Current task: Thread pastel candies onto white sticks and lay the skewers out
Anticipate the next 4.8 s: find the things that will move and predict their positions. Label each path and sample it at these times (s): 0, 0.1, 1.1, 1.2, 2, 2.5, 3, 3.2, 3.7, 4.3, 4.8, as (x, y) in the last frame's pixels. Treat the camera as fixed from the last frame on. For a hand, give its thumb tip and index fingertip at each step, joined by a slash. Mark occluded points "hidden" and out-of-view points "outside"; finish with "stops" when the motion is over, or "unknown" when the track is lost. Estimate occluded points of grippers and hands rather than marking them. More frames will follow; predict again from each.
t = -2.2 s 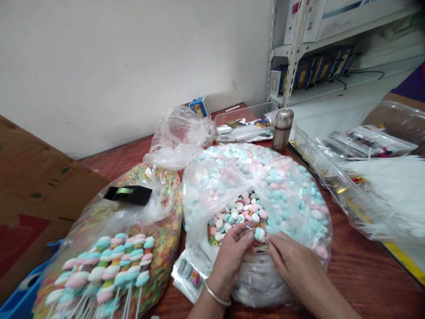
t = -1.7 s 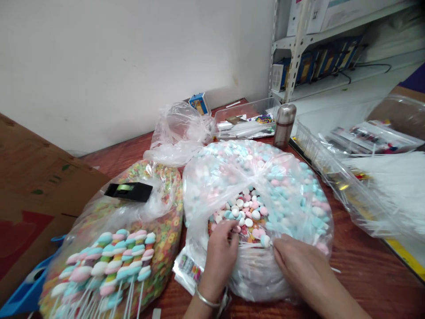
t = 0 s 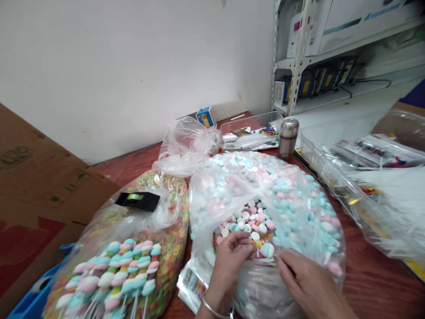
white stick threaded with pastel candies: (268, 251) (267, 253) (260, 247) (261, 248) (265, 225) (273, 225) (273, 246) (273, 249) (271, 249) (267, 243) (252, 257)
blue and white marshmallow: hidden hidden hidden hidden hidden (266, 235) (247, 225) (249, 226) (254, 231) (256, 233) (241, 249)
left hand: (255, 246)/(251, 236) (255, 245)/(250, 237) (252, 239)/(253, 236) (257, 241)/(258, 238) (260, 237)/(263, 235) (272, 244)/(264, 229) (252, 228)/(246, 222) (253, 230)/(248, 223) (256, 236)/(255, 227) (229, 251)/(231, 236) (225, 249)/(225, 248)
right hand: (279, 260)/(278, 272) (279, 262)/(278, 274) (276, 264)/(269, 272) (273, 262)/(266, 270) (269, 233)/(267, 236) (268, 235)/(263, 227) (284, 263)/(281, 270) (283, 261)/(281, 271) (279, 261)/(272, 267) (273, 255)/(278, 269) (266, 271)/(264, 279)

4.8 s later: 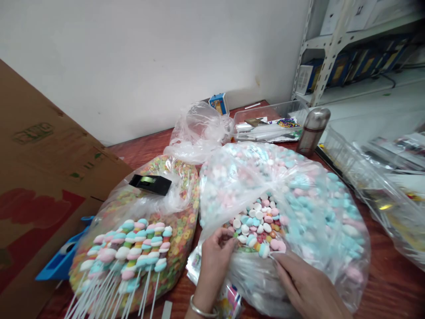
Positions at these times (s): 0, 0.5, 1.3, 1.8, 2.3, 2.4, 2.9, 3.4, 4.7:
white stick threaded with pastel candies: (263, 250) (259, 253) (278, 240) (300, 244) (295, 248) (293, 248) (290, 250) (283, 253) (278, 246)
blue and white marshmallow: (252, 240) (250, 241) (270, 231) (290, 232) (286, 237) (284, 236) (283, 238) (277, 242) (273, 238)
left hand: (236, 238)/(235, 238) (245, 236)/(242, 235) (262, 231)/(269, 221) (272, 220)/(273, 223) (274, 222)/(270, 223) (274, 223)/(269, 224) (269, 230)/(272, 235) (266, 232)/(271, 233) (264, 228)/(275, 226)
right hand: (278, 265)/(274, 272) (277, 271)/(261, 254) (283, 251)/(279, 261) (307, 256)/(305, 268) (305, 261)/(300, 274) (302, 262)/(297, 274) (298, 263)/(282, 257) (289, 268)/(276, 267) (283, 255)/(277, 257)

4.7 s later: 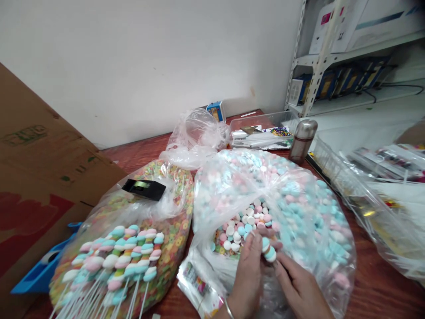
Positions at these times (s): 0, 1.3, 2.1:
white stick threaded with pastel candies: (269, 253) (262, 229) (261, 257)
blue and white marshmallow: (265, 245) (257, 218) (254, 246)
pale blue marshmallow: hidden (252, 239) (239, 230)
left hand: (255, 234)/(267, 232) (249, 236)/(251, 232) (245, 234)/(242, 224)
right hand: (274, 261)/(269, 264) (257, 242)/(251, 231) (267, 274)/(265, 283)

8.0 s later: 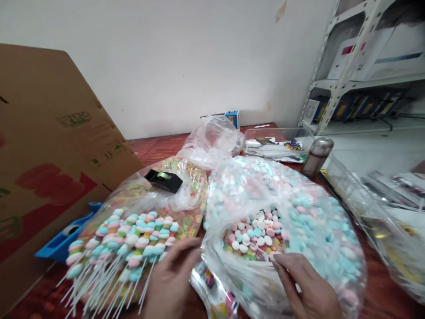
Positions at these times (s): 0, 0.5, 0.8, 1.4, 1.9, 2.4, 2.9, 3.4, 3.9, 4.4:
white skewer stick: (274, 261) (277, 269) (288, 238) (275, 229) (271, 228) (273, 233) (275, 237) (266, 244) (266, 247) (265, 269)
blue and white marshmallow: hidden hidden hidden hidden hidden (259, 235) (261, 234) (247, 226) (249, 229) (259, 257)
left hand: (220, 258)/(213, 247) (273, 265)/(272, 257) (250, 226)/(257, 225) (249, 219)/(248, 218) (251, 236)/(258, 228) (260, 228)/(260, 227) (260, 231)/(259, 229) (254, 231)/(249, 224) (254, 234)/(252, 227) (259, 265)/(263, 253)
right hand: (280, 272)/(272, 261) (291, 286)/(282, 277) (280, 235)/(282, 245) (268, 226)/(269, 233) (264, 228)/(266, 236) (266, 233)/(264, 243) (267, 236)/(266, 243) (276, 260)/(263, 240) (277, 264)/(264, 245) (277, 289)/(264, 275)

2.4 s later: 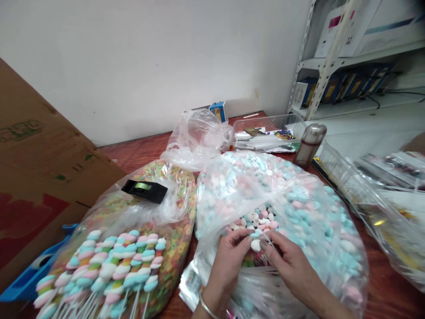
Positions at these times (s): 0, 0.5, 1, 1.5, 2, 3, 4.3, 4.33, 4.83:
white skewer stick: (270, 241) (273, 243) (263, 251) (264, 254) (265, 278) (288, 264) (300, 300) (299, 300) (304, 286)
blue and white marshmallow: (256, 245) (258, 243) (242, 234) (245, 237) (258, 268) (281, 256) (294, 288) (292, 288) (296, 272)
left hand: (256, 237)/(256, 234) (256, 241)/(255, 236) (250, 239)/(244, 231) (250, 243)/(248, 234) (258, 278)/(261, 263) (250, 260)/(254, 262) (258, 288)/(264, 291) (255, 281)/(261, 283) (254, 285)/(258, 290)
right hand: (263, 243)/(261, 253) (264, 244)/(263, 251) (276, 269)/(260, 247) (277, 272)/(262, 252) (280, 300)/(265, 285) (292, 272)/(286, 280) outside/(294, 304) outside/(293, 304) (310, 304)/(296, 290)

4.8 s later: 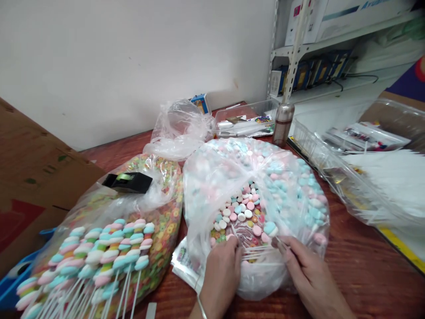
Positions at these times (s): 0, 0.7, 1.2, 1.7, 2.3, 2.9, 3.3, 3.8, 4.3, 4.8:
white skewer stick: (277, 237) (265, 241) (255, 247) (259, 250) (256, 224) (267, 221) (268, 241) (268, 244) (261, 239) (264, 227)
blue and white marshmallow: (270, 229) (259, 233) (250, 240) (257, 243) (251, 219) (263, 213) (264, 236) (263, 238) (258, 233) (261, 221)
pink and white marshmallow: hidden hidden hidden hidden hidden (255, 225) (238, 218) (243, 217) (246, 225) (253, 212)
left hand: (238, 248)/(241, 253) (238, 229)/(239, 227) (237, 229)/(237, 226) (249, 233)/(256, 232) (240, 218)/(242, 220) (258, 227)/(257, 219) (244, 219)/(240, 213) (244, 224)/(245, 215) (246, 232)/(250, 221) (218, 238)/(224, 240)
right hand: (281, 249)/(271, 243) (275, 259)/(263, 238) (262, 262)/(254, 259) (261, 255)/(252, 254) (257, 227)/(253, 230) (259, 225)/(256, 226) (270, 248)/(265, 253) (271, 254)/(269, 261) (263, 245)/(259, 251) (264, 230)/(265, 242)

